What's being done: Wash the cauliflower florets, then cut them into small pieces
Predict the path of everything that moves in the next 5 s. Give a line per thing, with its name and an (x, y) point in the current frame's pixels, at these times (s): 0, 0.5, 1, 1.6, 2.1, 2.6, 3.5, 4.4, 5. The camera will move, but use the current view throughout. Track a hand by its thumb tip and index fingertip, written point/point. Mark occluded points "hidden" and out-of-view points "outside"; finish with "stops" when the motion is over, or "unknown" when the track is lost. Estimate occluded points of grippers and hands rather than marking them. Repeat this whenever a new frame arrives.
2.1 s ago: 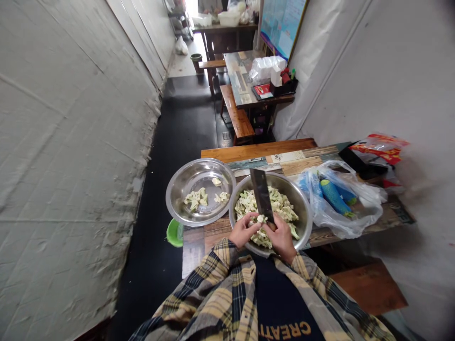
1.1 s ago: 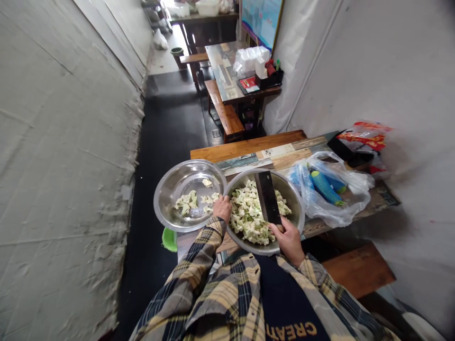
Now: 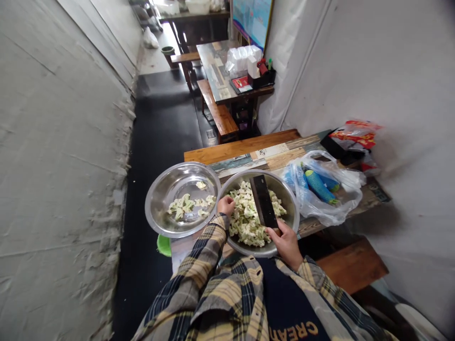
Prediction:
dark-bladed cleaver: (264, 204) (257, 205) (257, 205) (259, 206) (258, 205) (262, 204) (252, 217) (273, 204) (269, 207)
large cauliflower floret: hidden (230, 209) (233, 208) (224, 207) (210, 206) hidden hidden hidden hidden
small cauliflower floret: hidden hidden hidden hidden hidden hidden (236, 227) (237, 217) hidden
left hand: (238, 202)/(233, 202) (225, 210)/(224, 209) (229, 207)/(228, 207) (224, 212)/(222, 208) (212, 203)/(212, 207) (228, 211)/(229, 212) (242, 215)/(243, 215) (247, 221)/(236, 197) (207, 210)/(204, 202)
right hand: (269, 228)/(267, 225) (263, 229)/(262, 223) (264, 231)/(261, 224) (266, 231)/(264, 225) (265, 229)/(263, 222) (268, 227)/(265, 219) (276, 232)/(265, 221) (283, 224)/(279, 221) (279, 228)/(276, 227)

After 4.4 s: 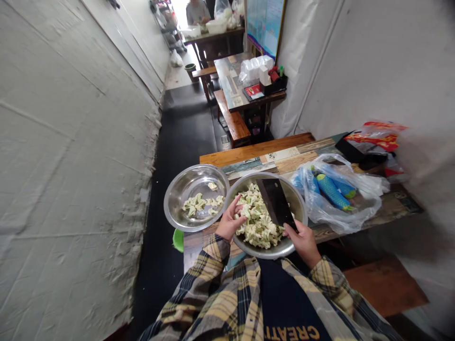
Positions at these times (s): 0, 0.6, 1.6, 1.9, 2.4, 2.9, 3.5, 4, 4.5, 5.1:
dark-bladed cleaver: (277, 205) (273, 208) (267, 209) (267, 212) (273, 207) (274, 210) (277, 208) (272, 220) (271, 225) (264, 229)
green-stemmed cauliflower floret: hidden hidden hidden hidden hidden hidden (250, 220) (249, 216) (249, 220) (243, 227)
left hand: (248, 218)/(240, 196) (215, 207)/(212, 199) (242, 219)/(236, 216) (243, 219)/(239, 215) (213, 210)/(208, 204) (257, 216)/(257, 211) (247, 217)/(246, 214) (255, 222)/(249, 208) (258, 224)/(251, 210) (252, 230)/(245, 214)
right hand: (285, 224)/(282, 222) (281, 228)/(279, 228) (277, 229)/(275, 230) (277, 231)/(274, 226) (283, 227)/(280, 222) (283, 229)/(279, 229) (286, 228)/(284, 227) (292, 239)/(284, 230) (295, 243)/(284, 233) (284, 245)/(274, 236)

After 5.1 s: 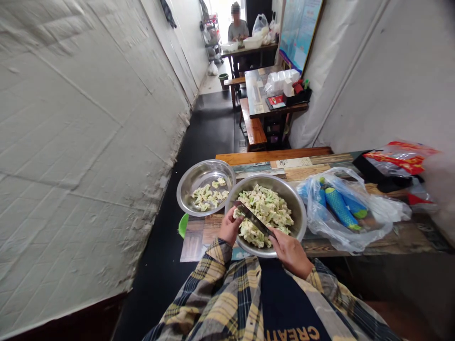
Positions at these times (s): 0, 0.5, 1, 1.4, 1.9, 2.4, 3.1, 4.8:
dark-bladed cleaver: (256, 221) (236, 224) (216, 218) (205, 202) (201, 196) (202, 196) (229, 191) (205, 201)
green-stemmed cauliflower floret: (237, 214) (225, 214) (209, 206) (197, 200) (194, 197) (195, 198) (195, 196) (196, 200)
left hand: (244, 218)/(242, 205) (229, 219)/(227, 209) unknown
right hand: (271, 238)/(264, 229) (253, 237)/(244, 229) (231, 229)/(224, 222) (219, 217)/(215, 211) (213, 208)/(210, 204) (213, 205)/(211, 202) (231, 204)/(234, 208) (214, 213)/(214, 210)

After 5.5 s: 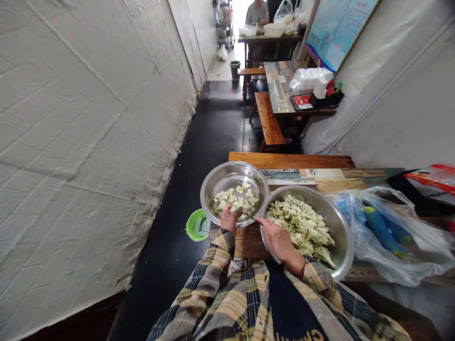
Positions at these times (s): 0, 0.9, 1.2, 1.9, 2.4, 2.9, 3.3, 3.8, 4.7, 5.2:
dark-bladed cleaver: (244, 212) (343, 217) (362, 225) (355, 227) (351, 226) (355, 229) (347, 228) (351, 231) (348, 230) (340, 231)
left hand: (241, 208)/(237, 204) (266, 205)/(263, 204) (300, 218)/(298, 213) (311, 223)/(300, 219) (290, 214)/(287, 213) (305, 218)/(302, 217) (300, 217)/(297, 218) (304, 219)/(301, 221) (306, 222)/(307, 217) (302, 229)/(301, 220)
right hand: (265, 227)/(256, 219) (343, 234)/(337, 236) (363, 243)/(355, 247) (364, 249)/(351, 247) (361, 247)/(348, 243) (369, 253)/(355, 252) (361, 251)/(349, 249) (366, 255)/(354, 254) (365, 254)/(352, 252) (355, 255)/(344, 254)

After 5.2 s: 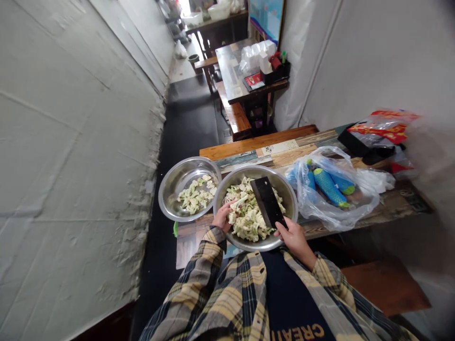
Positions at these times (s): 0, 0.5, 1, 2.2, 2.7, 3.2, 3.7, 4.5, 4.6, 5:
dark-bladed cleaver: (268, 204) (256, 214) (250, 217) (257, 211) (257, 215) (254, 218) (248, 218) (243, 219) (242, 218) (239, 221)
pale cauliflower floret: (235, 207) (236, 215) (234, 217) (235, 210) (233, 210) (233, 212) (232, 218) (228, 219) stops
left hand: (234, 211)/(238, 203) (239, 214)/(240, 210) (241, 221)/(239, 217) (238, 213)/(238, 207) (236, 214)/(235, 206) (236, 215)/(234, 207) (240, 217)/(238, 210) (234, 223)/(233, 214) (232, 226)/(233, 214) (232, 220)/(234, 212)
right hand: (276, 222)/(274, 223) (272, 232)/(265, 221) (273, 231)/(263, 220) (271, 229)/(269, 233) (272, 235)/(269, 228) (269, 236)/(266, 234) (266, 236)/(259, 226) (260, 234)/(254, 228) (259, 233)/(254, 228) (255, 233)/(247, 227)

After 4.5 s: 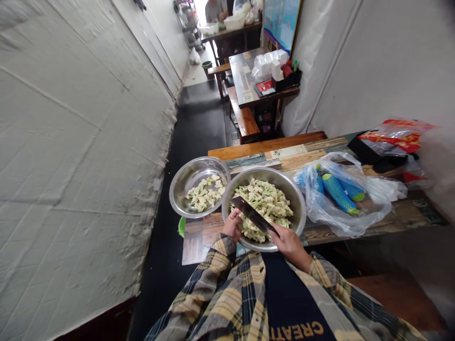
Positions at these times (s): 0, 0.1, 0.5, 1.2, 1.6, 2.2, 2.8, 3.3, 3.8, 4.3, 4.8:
dark-bladed cleaver: (253, 216) (252, 215) (250, 218) (278, 200) (279, 203) (280, 201) (284, 201) (272, 205) (274, 209) (270, 210) (277, 209)
left hand: (244, 220)/(243, 211) (242, 222)/(243, 211) (242, 217)/(243, 209) (245, 202)/(245, 199) (260, 211)/(259, 211) (230, 195)/(231, 196) (252, 197)/(252, 202) (216, 194)/(221, 198) (242, 207)/(243, 203) (240, 209)/(240, 210) (254, 210)/(248, 211)
right hand: (270, 231)/(263, 225) (269, 230)/(264, 226) (265, 229)/(257, 224) (284, 219)/(282, 221) (287, 222)/(284, 223) (288, 220)/(285, 221) (293, 221)/(289, 222) (281, 224)/(279, 225) (284, 228)/(280, 228) (281, 230)/(278, 231) (287, 230)/(284, 226)

